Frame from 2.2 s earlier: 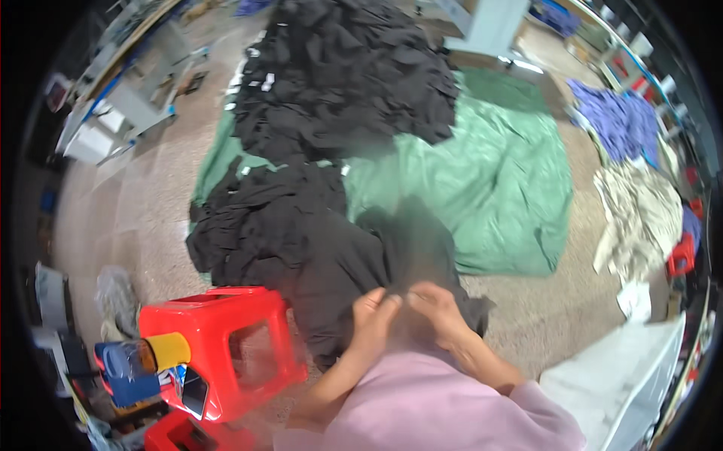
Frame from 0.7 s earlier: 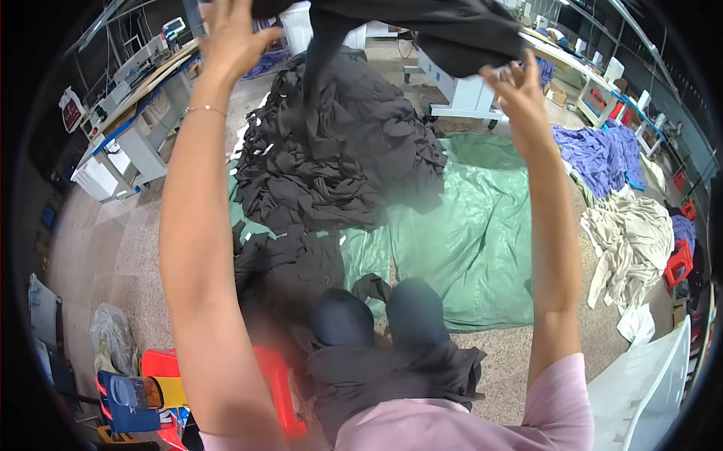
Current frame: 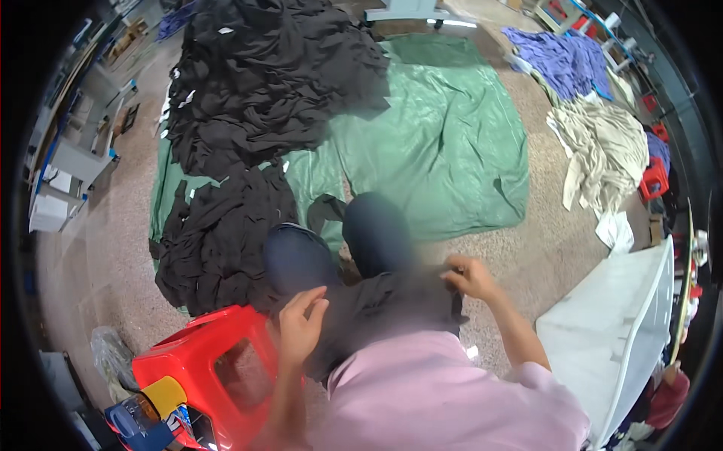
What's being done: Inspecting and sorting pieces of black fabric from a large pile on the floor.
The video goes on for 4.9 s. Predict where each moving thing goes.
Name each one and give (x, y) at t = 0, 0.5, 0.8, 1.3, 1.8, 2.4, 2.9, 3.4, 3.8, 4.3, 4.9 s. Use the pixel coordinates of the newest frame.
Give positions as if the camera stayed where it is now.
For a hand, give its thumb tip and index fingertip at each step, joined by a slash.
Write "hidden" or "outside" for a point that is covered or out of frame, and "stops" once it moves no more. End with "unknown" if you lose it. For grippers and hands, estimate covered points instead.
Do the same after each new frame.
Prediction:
black garment: (384, 307) (386, 281) (348, 253) (332, 248) (358, 235) (355, 242) (346, 245) (342, 249) stops
left hand: (325, 303)/(324, 290) (302, 282)/(298, 274) (281, 242)/(276, 230) (301, 241)/(302, 236) (365, 268)/(360, 263) (346, 258)/(345, 255) (347, 274)/(349, 275) (350, 282)/(352, 286) (354, 293)/(352, 287) (353, 293)/(354, 297) (342, 264)/(348, 265)
right hand: (445, 277)/(446, 271) (421, 194)/(419, 184) (371, 204)/(377, 177) (354, 185)/(362, 161) (457, 172)/(457, 164) (358, 290)/(357, 285) (365, 285)/(362, 275) (365, 290)/(362, 282) (366, 290)/(363, 282) (361, 291)/(360, 290) (359, 312)/(360, 301)

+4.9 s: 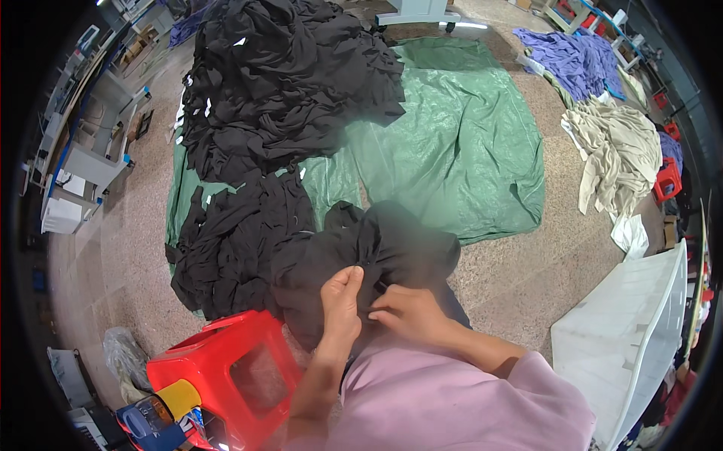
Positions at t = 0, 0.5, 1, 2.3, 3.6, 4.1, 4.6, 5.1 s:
left hand: (359, 269)/(365, 269) (371, 291)/(375, 294) (371, 293)/(377, 298) (363, 293)/(372, 299) (371, 275)/(378, 276) (364, 276)/(366, 280) (368, 286)/(374, 291) (377, 301)/(373, 301)
right hand: (376, 317)/(377, 306) (390, 301)/(388, 291) (387, 304)/(385, 295) (381, 299)/(380, 295) (377, 275)/(387, 278) (394, 308)/(385, 298) stops

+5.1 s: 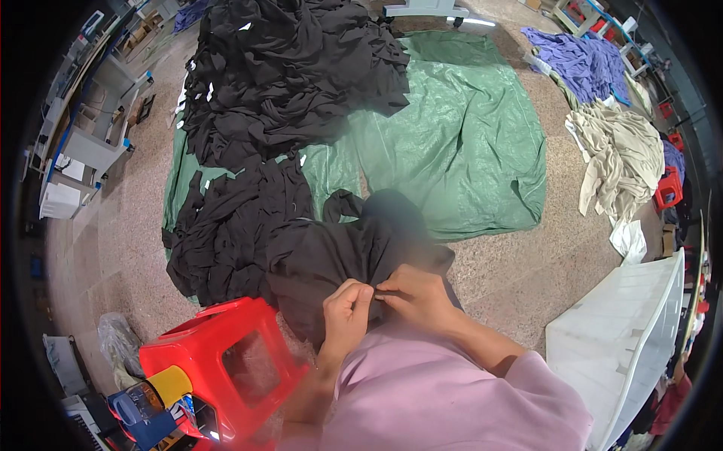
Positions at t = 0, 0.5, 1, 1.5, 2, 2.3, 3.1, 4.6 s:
black garment: (348, 256) (348, 260) (346, 256) (523, 335) hidden hidden hidden hidden
black garment: hidden hidden hidden hidden hidden (216, 243) (231, 241) (332, 268)
left hand: (373, 291)/(369, 291) (373, 293)/(377, 293) (371, 287)/(375, 292) (370, 365)/(374, 334) (112, 67)/(94, 59) (232, 271)/(228, 274) (218, 278)/(187, 267) (343, 304)/(345, 299)
right hand: (387, 297)/(383, 287) (391, 296)/(389, 290) (380, 294)/(377, 281) (623, 250)/(615, 235) outside (403, 238)/(392, 218) (464, 218)/(459, 205) (482, 236)/(482, 226)

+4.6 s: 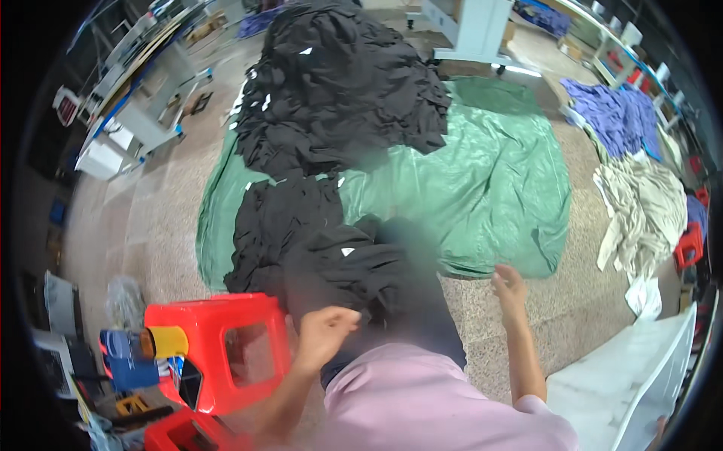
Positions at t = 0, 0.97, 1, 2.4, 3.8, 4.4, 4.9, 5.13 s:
black garment: (348, 274) (359, 318) (367, 308) (360, 300) (360, 303) (369, 295) (359, 287) (358, 286)
left hand: (351, 308)/(354, 306) (264, 294)/(262, 252) (283, 271)/(281, 237) (368, 275)/(367, 279) (360, 278)/(371, 288) (371, 275)/(374, 274) (373, 295)/(375, 297) (373, 298)/(374, 299)
right hand: (492, 273)/(494, 265) (539, 225)/(541, 224) (503, 233)/(505, 231) (379, 289)/(380, 279) (374, 299)/(373, 291) (387, 302)/(391, 296) (387, 304)/(388, 296) (385, 307)/(383, 296)

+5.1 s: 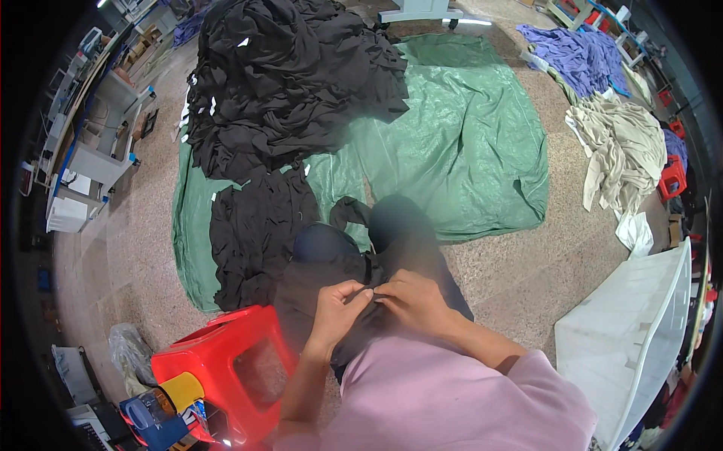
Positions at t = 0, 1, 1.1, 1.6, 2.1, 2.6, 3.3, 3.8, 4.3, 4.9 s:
black garment: (350, 285) (338, 285) (338, 283) (368, 285) (357, 282) (340, 284) (338, 286) (336, 292) (335, 294) (521, 353)
left hand: (369, 292)/(370, 293) (363, 285)/(367, 291) (357, 280)/(365, 295) (358, 270)/(365, 275) (367, 281)/(368, 283) (376, 296)/(375, 298) (374, 298)/(377, 302) (377, 309)/(377, 303) (370, 311)/(375, 311) (365, 396)/(371, 347)
right hand: (384, 300)/(380, 291) (373, 296)/(373, 289) (373, 302)/(373, 292) (389, 307)/(393, 298) (387, 311)/(387, 308) (386, 303)/(386, 295) (385, 307)/(385, 299) (389, 305)/(388, 300) (377, 303)/(377, 301) (639, 278)/(638, 257)

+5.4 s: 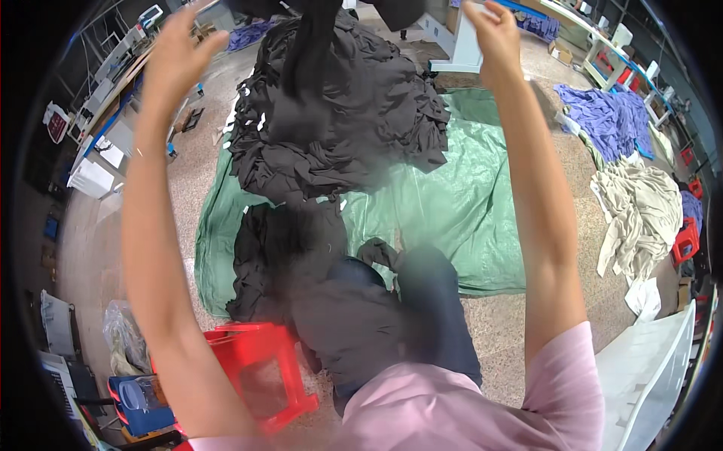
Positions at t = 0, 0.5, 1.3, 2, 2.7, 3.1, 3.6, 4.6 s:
black garment: (352, 325) (352, 325) (380, 330) (362, 316) (377, 324) (368, 320) (301, 352) (301, 352)
left hand: (213, 45)/(200, 12) (354, 340)/(346, 317) (366, 318)/(366, 316) (366, 321)/(368, 318) (385, 324)/(386, 322) (393, 335)/(395, 338) (410, 331)/(408, 336) (412, 330)/(408, 331)
right hand: (459, 8)/(474, 6) (425, 346)/(425, 318) (400, 277)/(385, 266) (377, 336)/(378, 327) (408, 344)/(404, 338) (410, 346)/(407, 334) (419, 338)/(418, 332) (418, 329)/(417, 326)

